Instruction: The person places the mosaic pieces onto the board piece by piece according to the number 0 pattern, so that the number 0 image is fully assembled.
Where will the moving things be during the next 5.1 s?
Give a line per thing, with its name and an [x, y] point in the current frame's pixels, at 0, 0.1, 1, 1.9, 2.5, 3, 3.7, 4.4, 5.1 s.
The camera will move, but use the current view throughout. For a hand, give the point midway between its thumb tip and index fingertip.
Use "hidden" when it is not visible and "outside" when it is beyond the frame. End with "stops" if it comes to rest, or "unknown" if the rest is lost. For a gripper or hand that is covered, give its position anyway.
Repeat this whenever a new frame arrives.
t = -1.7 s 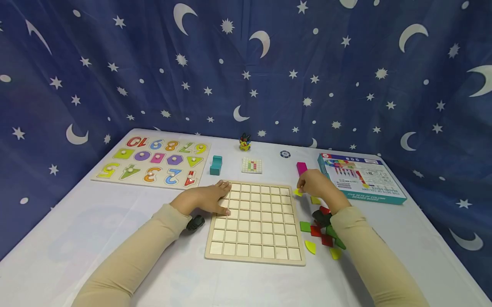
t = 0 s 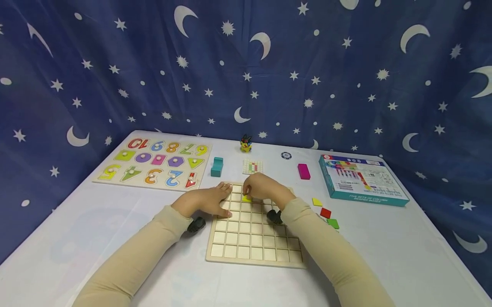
yellow quarter-circle tile: [317, 202] [317, 202] [315, 202] [304, 200] [279, 198] [268, 201] stops
right hand: [246, 196] [251, 193] [313, 203] [303, 197] [278, 194] [268, 198] [264, 199] [270, 197] [312, 206]

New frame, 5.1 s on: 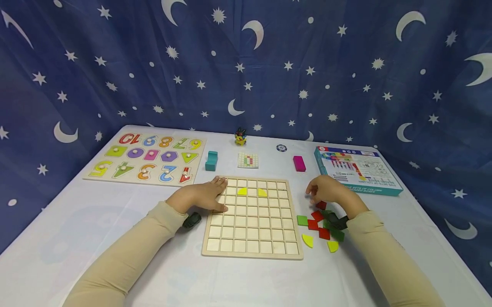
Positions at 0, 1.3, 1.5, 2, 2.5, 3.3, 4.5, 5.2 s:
red square tile: [321, 205] [309, 201] [301, 197] [273, 191] [255, 190] stops
right hand: [308, 199] [307, 198] [300, 193] [273, 185] [255, 186] [249, 189] [311, 209] [312, 218]

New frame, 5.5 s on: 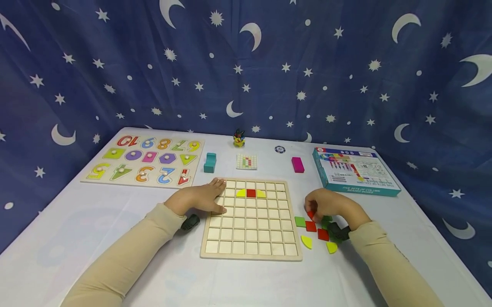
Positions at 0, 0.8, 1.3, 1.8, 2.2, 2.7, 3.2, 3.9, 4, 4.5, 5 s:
red square tile: [311, 214] [301, 203] [274, 197] [263, 201] stops
right hand: [310, 217] [300, 200] [273, 195] [259, 200] [259, 202] [264, 200] [286, 208] [306, 226] [306, 226] [307, 223] [307, 215]

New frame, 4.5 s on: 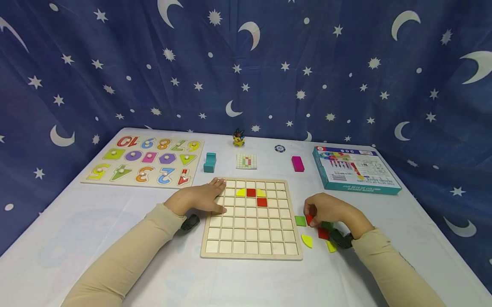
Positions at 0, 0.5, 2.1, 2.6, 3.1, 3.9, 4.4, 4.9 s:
red square tile: [310, 220] [310, 218] [262, 210] stops
red square tile: [323, 235] [323, 235] [323, 235] [323, 235] [323, 235] [323, 235] [319, 228] [310, 221]
right hand: [307, 222] [307, 214] [259, 207] [260, 209] [286, 211] [317, 231] [316, 231] [307, 223]

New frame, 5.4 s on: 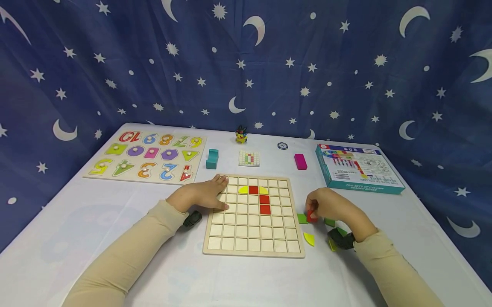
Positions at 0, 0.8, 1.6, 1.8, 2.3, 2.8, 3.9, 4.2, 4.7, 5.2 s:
red square tile: [311, 216] [268, 215] [266, 220] stops
yellow quarter-circle tile: [333, 245] [333, 245] [333, 245] [333, 245] [333, 245] [333, 245] [329, 241] [325, 239] [317, 231] [285, 224]
right hand: [309, 215] [266, 213] [261, 219] [263, 218] [290, 212] [313, 227] [326, 242] [324, 239] [314, 229] [283, 222]

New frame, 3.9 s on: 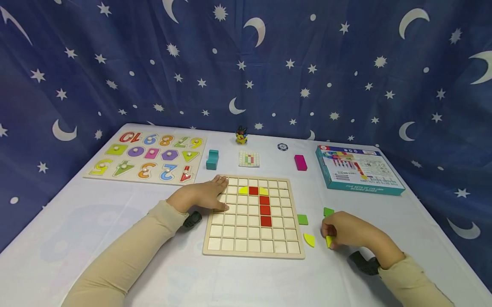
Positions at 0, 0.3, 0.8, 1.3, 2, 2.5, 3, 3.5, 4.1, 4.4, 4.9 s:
yellow quarter-circle tile: [329, 241] [325, 240] [317, 231] [285, 225] [271, 231] [270, 231] [266, 233] stops
right hand: [327, 243] [324, 240] [314, 230] [283, 223] [267, 229] [267, 229] [263, 231] [275, 225] [317, 229] [335, 235] [336, 237]

